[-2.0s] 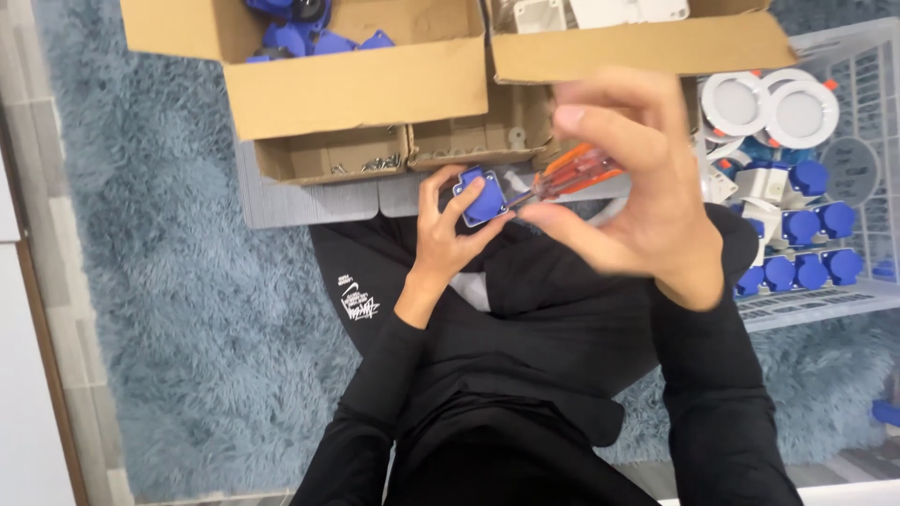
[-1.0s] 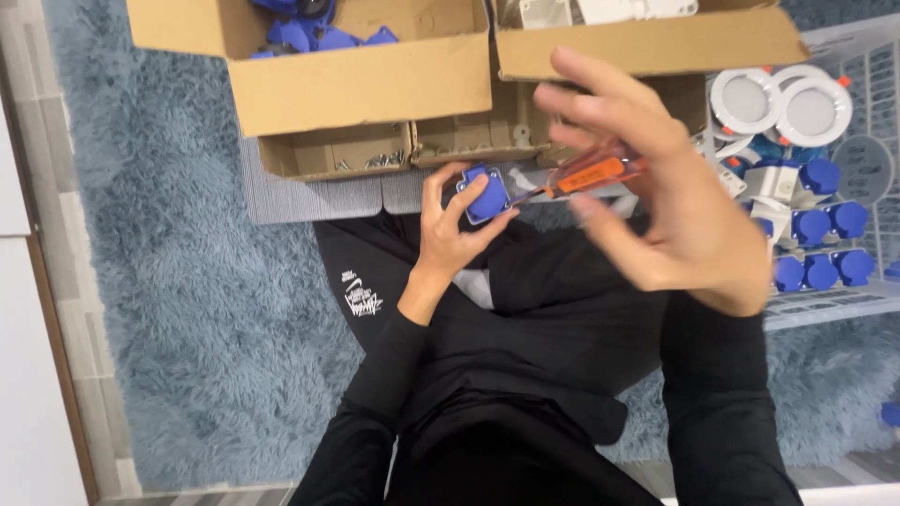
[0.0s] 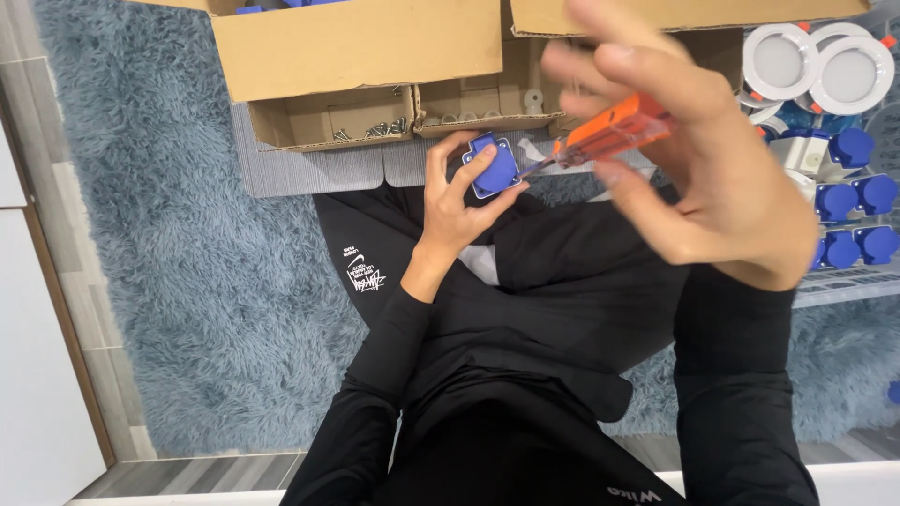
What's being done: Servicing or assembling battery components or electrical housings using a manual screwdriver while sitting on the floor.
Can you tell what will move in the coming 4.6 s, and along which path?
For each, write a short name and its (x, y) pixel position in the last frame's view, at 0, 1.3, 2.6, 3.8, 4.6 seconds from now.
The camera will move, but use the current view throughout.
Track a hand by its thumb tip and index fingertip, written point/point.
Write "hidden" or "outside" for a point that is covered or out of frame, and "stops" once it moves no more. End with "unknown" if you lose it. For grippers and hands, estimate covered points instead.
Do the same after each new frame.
orange-handled screwdriver: (579, 145) (573, 148) (557, 167) (586, 152) (529, 115)
left hand: (521, 184)/(494, 148) (520, 186)/(495, 149) (519, 188)/(495, 149) (523, 181)/(489, 154) (514, 189)/(475, 160)
right hand: (600, 174)/(599, 60) (529, 138)/(585, 65) (514, 172)/(553, 99) (560, 151)/(675, 83) (579, 114)/(593, 68)

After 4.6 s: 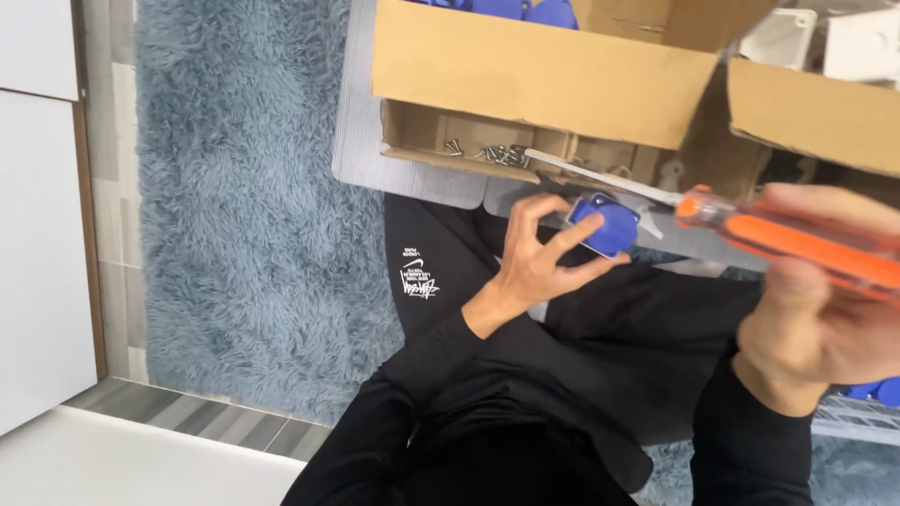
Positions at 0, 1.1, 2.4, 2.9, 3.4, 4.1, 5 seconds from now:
blue and white socket housing: (605, 225) (609, 224) (609, 224) (609, 224) (609, 224) (613, 226) (614, 247)
orange-handled screwdriver: (710, 215) (700, 214) (748, 355) (740, 343) (808, 342) (844, 305) (846, 275)
small metal screw: hidden (519, 150) (569, 308) (564, 303) (621, 319) (692, 304) hidden
left hand: (616, 248)/(598, 215) (594, 299)/(589, 278) (557, 313)/(553, 302) (555, 311)/(546, 306) (586, 311)/(590, 275) (602, 259)/(608, 224) (627, 282)/(631, 223)
right hand: (785, 246)/(813, 196) (805, 272)/(802, 226) (850, 383)/outside (835, 372)/(893, 365) outside (889, 288)/outside (798, 274)/outside

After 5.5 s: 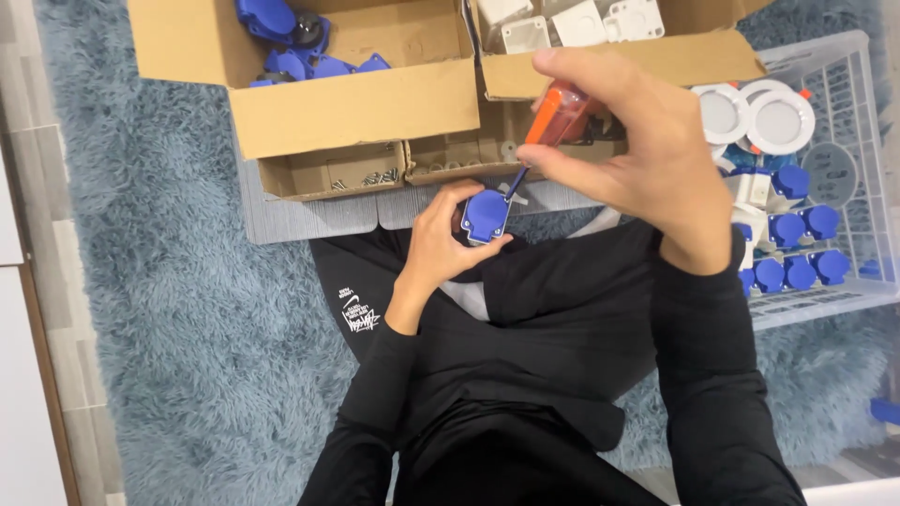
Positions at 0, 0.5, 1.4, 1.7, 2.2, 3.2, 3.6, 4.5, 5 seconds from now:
orange-handled screwdriver: (546, 132) (540, 143) (546, 149) (549, 153) (544, 148) (538, 153) (533, 164) (549, 165) (546, 172)
right hand: (525, 150)/(548, 63) (502, 152)/(534, 76) (478, 142)/(535, 88) (559, 174)/(533, 89) (505, 147)/(527, 85) (514, 172)/(512, 103) (479, 158)/(511, 102) (481, 146)/(530, 105) (545, 183)/(517, 129)

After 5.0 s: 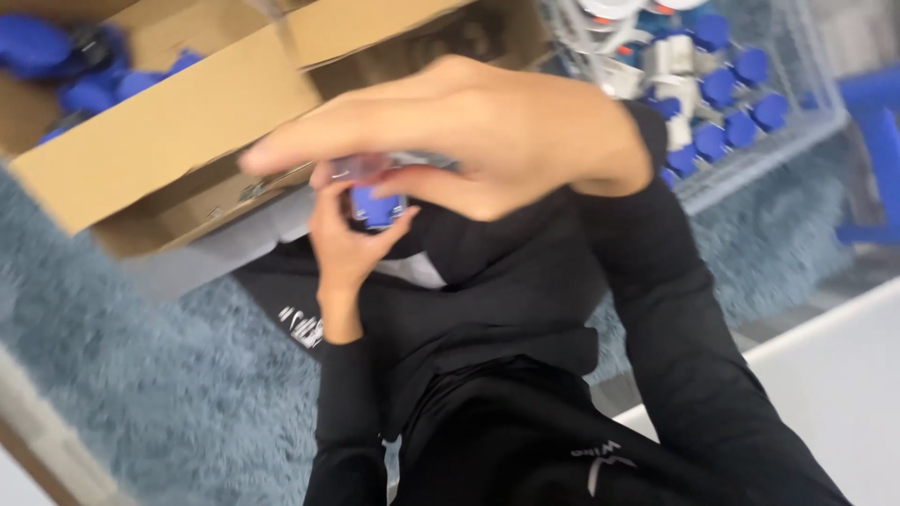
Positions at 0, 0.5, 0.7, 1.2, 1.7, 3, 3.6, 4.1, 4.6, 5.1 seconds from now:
blue and white socket housing: (377, 204) (367, 229) (367, 227) (367, 222) hidden hidden (385, 196) (388, 187) stops
orange-handled screwdriver: (354, 170) (333, 126) (337, 135) (355, 111) (331, 141) (318, 184) (377, 138) (401, 125) (393, 150) (402, 131)
left hand: (409, 210)/(356, 178) (398, 215)/(363, 197) (397, 216)/(354, 191) (402, 215)/(347, 188) (397, 213)/(348, 183) (409, 207)/(365, 189) (416, 203)/(366, 170) (418, 203)/(371, 165) stops
right hand: (374, 173)/(268, 142) (280, 154)/(269, 122) (304, 206)/(278, 136) (378, 157)/(281, 129) (291, 213)/(245, 109) (360, 188)/(276, 134) (340, 155)/(315, 70) (365, 127)/(387, 88) (401, 155)/(386, 131) (341, 128)/(404, 123)

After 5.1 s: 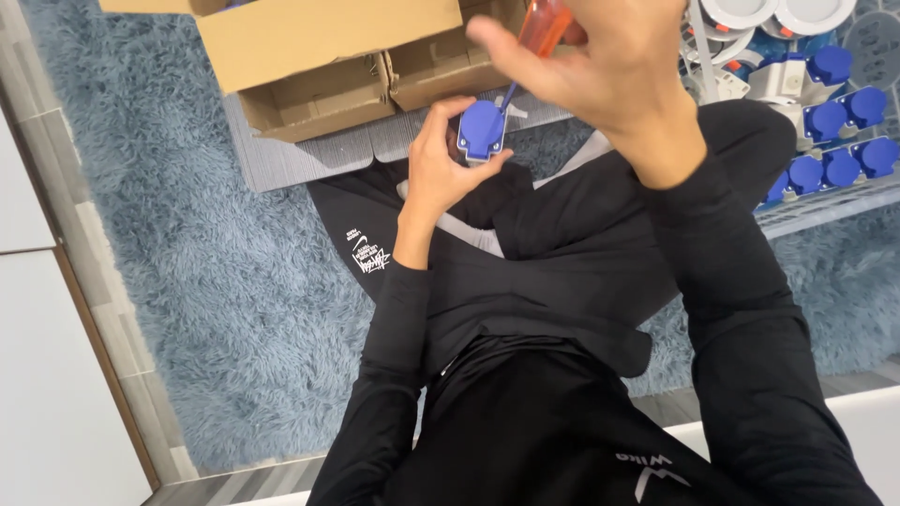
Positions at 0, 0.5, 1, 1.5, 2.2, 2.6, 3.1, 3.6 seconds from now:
orange-handled screwdriver: (536, 38) (539, 58) (550, 40) (556, 73) (540, 34) (552, 43) (542, 40) (534, 36)
right hand: (477, 26)/(542, 28) (516, 71)/(527, 0) (570, 76)/outside (514, 67)/(523, 13) (538, 69)/outside (478, 33)/outside (563, 68)/outside (467, 56)/outside

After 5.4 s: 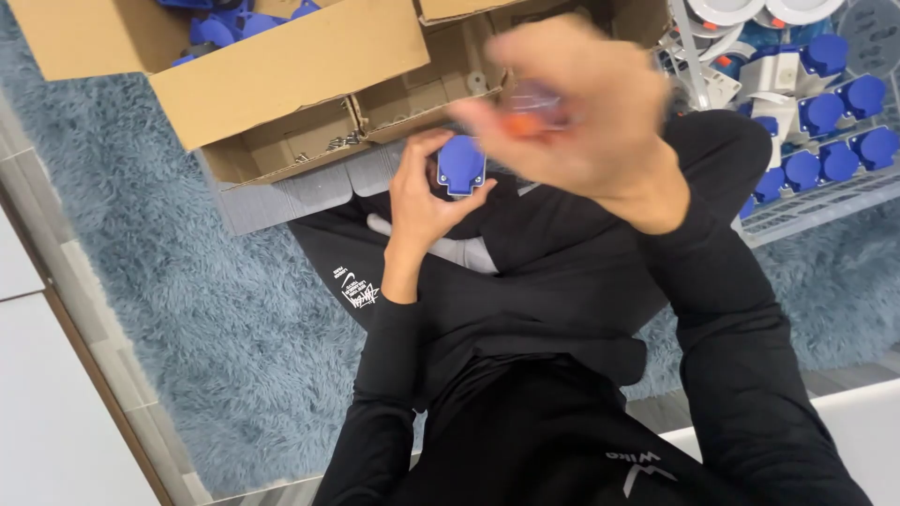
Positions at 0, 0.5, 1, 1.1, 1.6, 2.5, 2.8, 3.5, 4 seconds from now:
blue and white socket housing: (461, 164) (461, 164) (472, 203) (475, 210) (503, 221) (468, 224) (490, 232) (477, 228) (487, 246)
orange-handled screwdriver: (526, 115) (480, 304) (508, 317) stops
left hand: (488, 182)/(448, 138) (489, 180)/(450, 137) (501, 226)/(465, 172) (503, 230)/(471, 179) (518, 239)/(490, 183) (500, 245)/(469, 179) (511, 258)/(484, 194) (458, 230)/(464, 187) (475, 260)/(472, 202)
right hand: (473, 96)/(514, 42) (486, 322)/(480, 301) (495, 249)/(500, 233) (520, 221)/(515, 182) (529, 214)/(507, 179) (510, 237)/(497, 180) (529, 224)/(492, 199) (496, 263)/(494, 182) (500, 247)/(482, 204)

